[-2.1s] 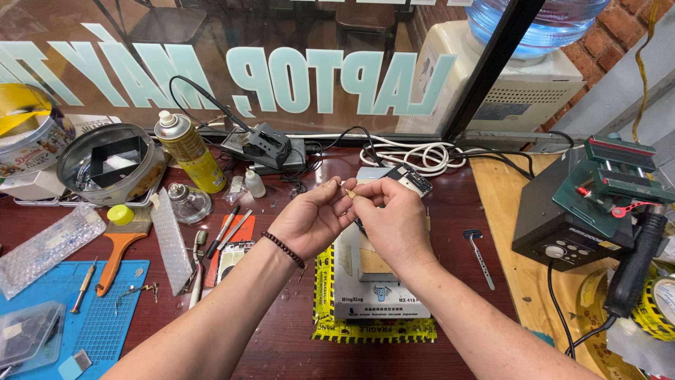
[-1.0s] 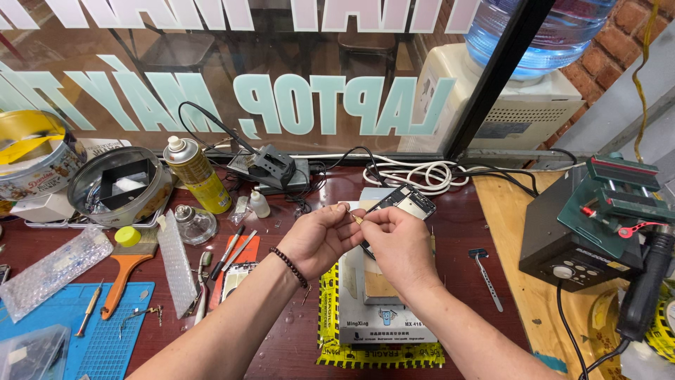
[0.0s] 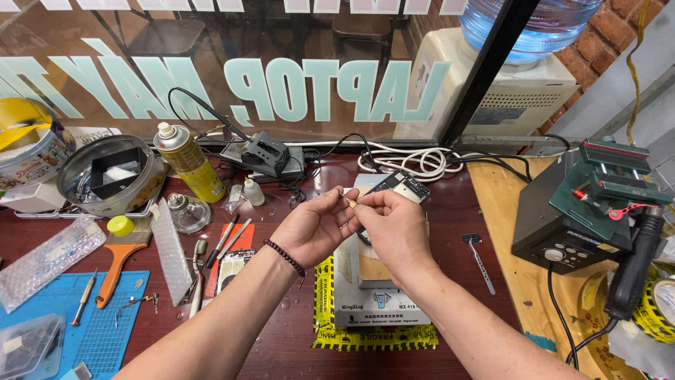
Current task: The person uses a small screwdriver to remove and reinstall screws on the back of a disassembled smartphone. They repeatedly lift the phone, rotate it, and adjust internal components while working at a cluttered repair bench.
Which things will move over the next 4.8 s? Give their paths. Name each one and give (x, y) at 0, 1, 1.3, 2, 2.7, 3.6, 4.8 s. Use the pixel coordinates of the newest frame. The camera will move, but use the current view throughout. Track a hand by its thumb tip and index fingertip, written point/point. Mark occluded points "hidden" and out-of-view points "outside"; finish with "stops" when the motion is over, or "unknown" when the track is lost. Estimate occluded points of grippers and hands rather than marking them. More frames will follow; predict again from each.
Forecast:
small brass screwdriver: (352, 204) (354, 204) (356, 206) (373, 216) (381, 200) (369, 211) (366, 219)
left hand: (334, 188)/(353, 191) (337, 189)/(352, 193) (338, 192)/(346, 194) (331, 207)/(335, 204) (332, 206)/(332, 209) (335, 209)/(336, 213) (338, 210)/(338, 213)
right hand: (359, 209)/(357, 206) (362, 209)/(358, 209) (366, 212)/(361, 210) (374, 221)/(375, 220) (386, 208)/(386, 204) (374, 216)/(376, 214) (369, 222)/(371, 222)

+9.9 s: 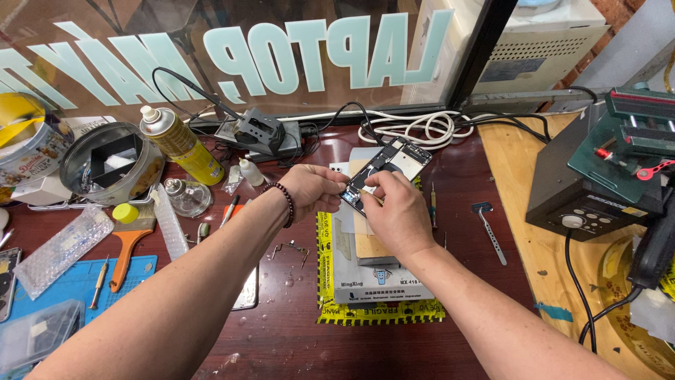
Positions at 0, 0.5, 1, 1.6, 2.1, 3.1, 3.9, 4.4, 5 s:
black open smartphone housing: (385, 174) (385, 174) (385, 174) (400, 166) (398, 124) (379, 172) (378, 163) (369, 158) (407, 150)
small brass screwdriver: (369, 195) (380, 196) (452, 134) (470, 142) (487, 156) (438, 118) (451, 114) (446, 108) (488, 113)
left hand: (344, 186)/(346, 184) (345, 187)/(346, 185) (333, 197)/(335, 194) (354, 233)/(354, 238) (341, 110)/(387, 113) (403, 177)/(410, 153) (418, 185)/(400, 141) (420, 178)/(393, 135) (382, 129)/(401, 126)
right hand: (365, 194)/(369, 186) (374, 201)/(377, 190) (445, 142)/(448, 154) (454, 147)/(453, 158) (460, 148)/(454, 153) (415, 123)/(407, 134) (423, 123)/(424, 127) (417, 116)/(416, 121) (446, 121)/(448, 110)

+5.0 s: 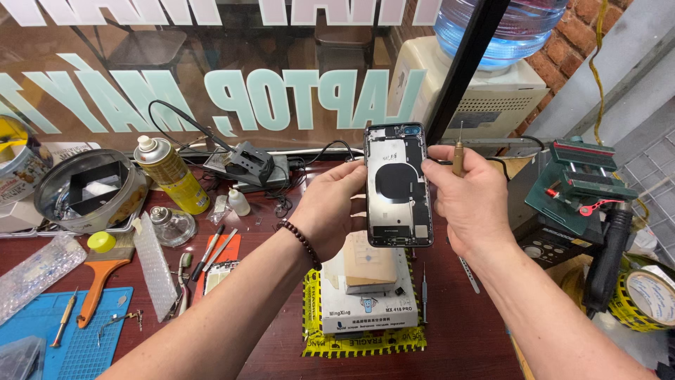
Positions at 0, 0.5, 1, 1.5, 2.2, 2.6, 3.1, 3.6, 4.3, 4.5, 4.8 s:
black open smartphone housing: (398, 185) (397, 185) (395, 182) (394, 184) (396, 188) (396, 185) (396, 186) (397, 195) (385, 223) stops
small brass screwdriver: (459, 156) (455, 157) (452, 158) (452, 160) (447, 162) (453, 164) (448, 171) (444, 176) (398, 191) stops
left hand: (369, 166)/(385, 164) (367, 168)/(383, 160) (367, 165)/(383, 159) (365, 167)/(380, 161) (363, 172)/(378, 164) (369, 168)/(385, 163) (379, 163)/(392, 155) (381, 174)/(392, 166) (329, 176)/(349, 182) (337, 175)/(357, 187) (342, 177)/(361, 183)
right hand: (424, 161)/(426, 152) (425, 161)/(423, 151) (422, 162)/(419, 153) (423, 164)/(421, 153) (420, 163)/(416, 148) (424, 165)/(421, 155) (420, 173)/(419, 162) (419, 182)/(415, 172) (383, 203)/(377, 201) stops

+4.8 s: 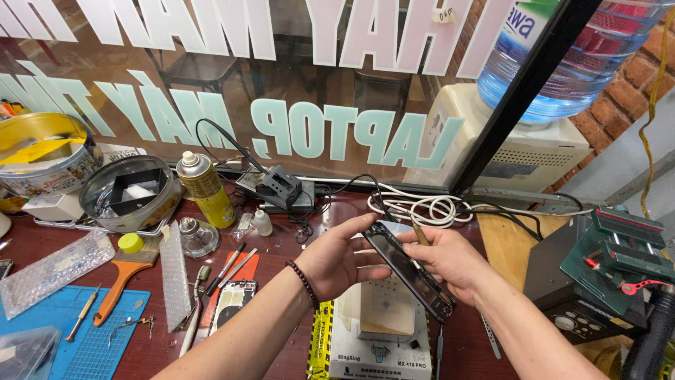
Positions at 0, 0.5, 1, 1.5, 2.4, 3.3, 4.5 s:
black open smartphone housing: (408, 271) (411, 281) (374, 266) (373, 273) (385, 286) (390, 285) (391, 290)
small brass screwdriver: (420, 233) (419, 234) (499, 277) (459, 318) (440, 322) stops
metal tweezers: (491, 337) (491, 337) (491, 337) (446, 304) (379, 255) (370, 265) (368, 269)
left hand: (369, 215)/(386, 223) (373, 210)/(387, 222) (325, 217)/(341, 228) (333, 233)/(341, 235) (332, 238)/(349, 251) stops
right hand: (406, 247)/(396, 242) (404, 251)/(393, 246) (486, 253)/(483, 258) (452, 309)/(460, 303) (387, 254)/(384, 259) (378, 267)/(373, 265) (377, 270)/(375, 268)

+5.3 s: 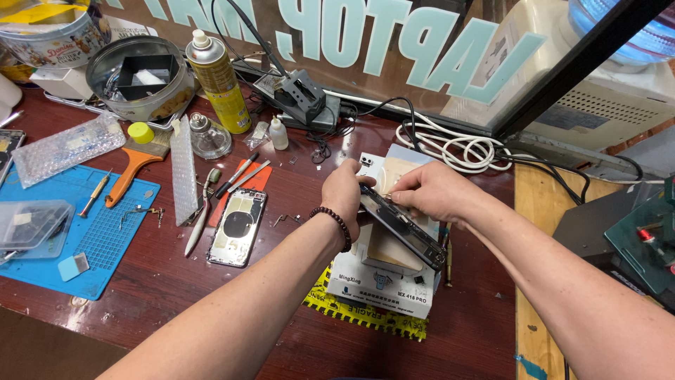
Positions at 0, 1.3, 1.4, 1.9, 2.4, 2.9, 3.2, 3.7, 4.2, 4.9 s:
black open smartphone housing: (402, 226) (402, 225) (402, 226) (402, 227) (402, 228) (402, 229) (402, 228) (401, 229) (389, 218) (405, 201)
metal tweezers: (387, 196) (387, 197) (387, 198) (388, 198) hidden hidden hidden hidden hidden (457, 170)
left hand: (355, 163)/(372, 177) (353, 163)/(371, 177) (353, 163)/(369, 176) (353, 164)/(373, 178) (355, 164)/(368, 176) (357, 164)/(373, 179) (355, 163)/(372, 177) (357, 164)/(371, 178) (357, 154)/(377, 158) (379, 109)/(397, 117)
right hand: (394, 199)/(390, 202) (393, 203)/(390, 204) (392, 202)/(390, 204) (393, 203)/(390, 205) (391, 203)/(389, 204) (392, 203)/(390, 208) (392, 203)/(390, 206) (390, 205)/(390, 202) (442, 168)/(435, 182) (429, 176)/(420, 150)

